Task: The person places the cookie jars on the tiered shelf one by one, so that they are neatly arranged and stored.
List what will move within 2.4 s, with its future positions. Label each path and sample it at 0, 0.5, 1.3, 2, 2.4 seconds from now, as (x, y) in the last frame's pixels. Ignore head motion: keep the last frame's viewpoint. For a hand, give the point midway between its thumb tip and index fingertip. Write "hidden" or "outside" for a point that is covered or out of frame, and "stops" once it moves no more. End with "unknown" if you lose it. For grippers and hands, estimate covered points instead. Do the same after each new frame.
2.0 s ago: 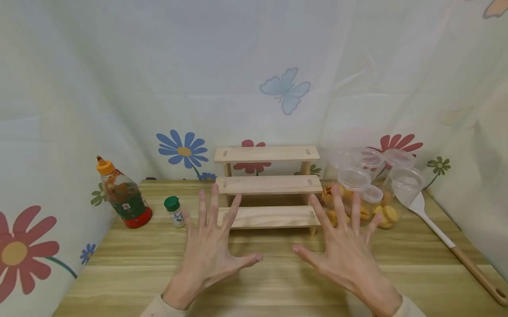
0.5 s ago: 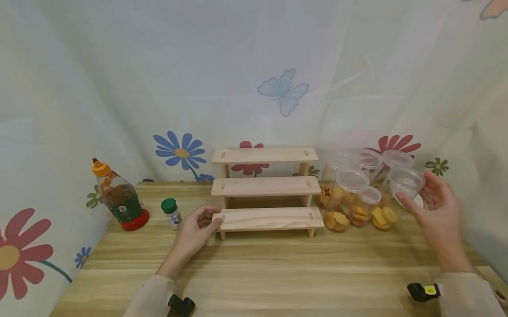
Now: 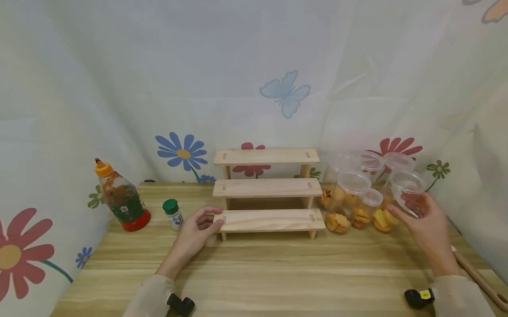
tall clear jar with yellow cookies: (396, 201) (396, 201) (432, 148) (352, 115) (298, 110)
right hand: (387, 198) (384, 202) (413, 150) (339, 116) (288, 112)

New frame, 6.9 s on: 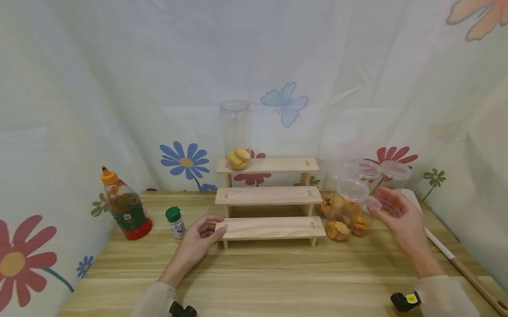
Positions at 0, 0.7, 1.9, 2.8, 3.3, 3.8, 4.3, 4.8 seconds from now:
small clear cookie jar: (365, 217) (366, 216) (383, 198) (374, 149) (311, 135) (281, 133) (267, 146) (266, 147)
right hand: (365, 198) (358, 210) (374, 197) (362, 146) (304, 132) (274, 133) (261, 143) (261, 146)

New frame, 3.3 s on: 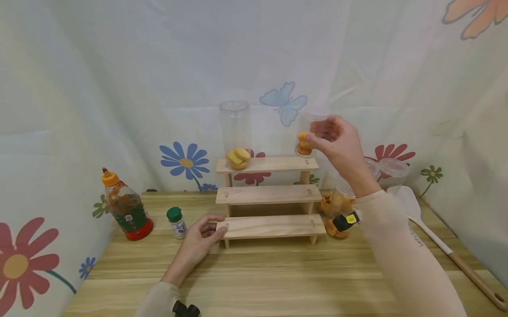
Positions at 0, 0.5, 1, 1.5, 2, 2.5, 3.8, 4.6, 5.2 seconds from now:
small clear cookie jar: (310, 134) (281, 132) (267, 145) stops
tall clear jar with golden and brown cookies: (342, 215) (342, 215) (342, 215) (342, 215) (342, 215) (342, 215) (342, 215) (342, 208) (343, 202)
right hand: (304, 132) (274, 132) (261, 143) (261, 145) (271, 134) (300, 132) (347, 188) (334, 201) (337, 199)

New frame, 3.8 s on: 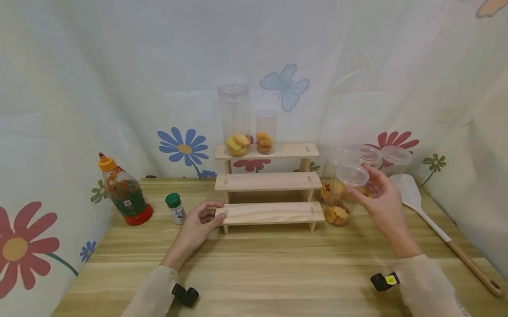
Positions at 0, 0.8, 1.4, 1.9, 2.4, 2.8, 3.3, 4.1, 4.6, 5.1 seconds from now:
tall clear jar with golden and brown cookies: (344, 195) (342, 197) (343, 190) (341, 182) (329, 147) (304, 123) (297, 120) stops
right hand: (348, 177) (334, 190) (337, 188) (334, 179) (317, 141) (297, 121) (291, 118) (305, 117) (349, 129) (397, 139)

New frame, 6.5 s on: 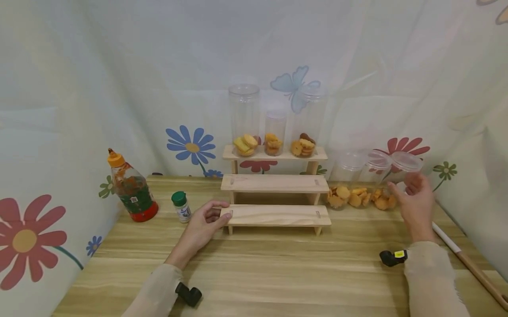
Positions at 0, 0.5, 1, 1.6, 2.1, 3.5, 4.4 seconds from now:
clear jar with round golden cookies: (396, 180) (395, 181) (398, 180) (424, 159) (413, 146) (243, 163) (242, 162)
right hand: (391, 175) (386, 180) (390, 176) (413, 157) (396, 149) (239, 157) (240, 158)

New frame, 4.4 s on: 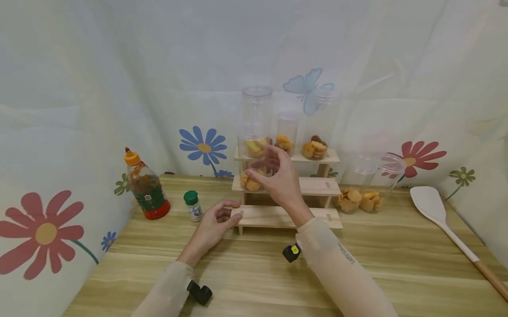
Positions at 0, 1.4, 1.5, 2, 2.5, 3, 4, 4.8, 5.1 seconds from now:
clear jar with orange-yellow cookies: (382, 182) (382, 182) (382, 182) (382, 182) (382, 182) (382, 183) (405, 169) (409, 147) (387, 147)
right hand: (252, 158) (382, 147) (392, 148) (394, 164) (377, 178) (372, 181) (395, 166) (393, 152) (372, 154)

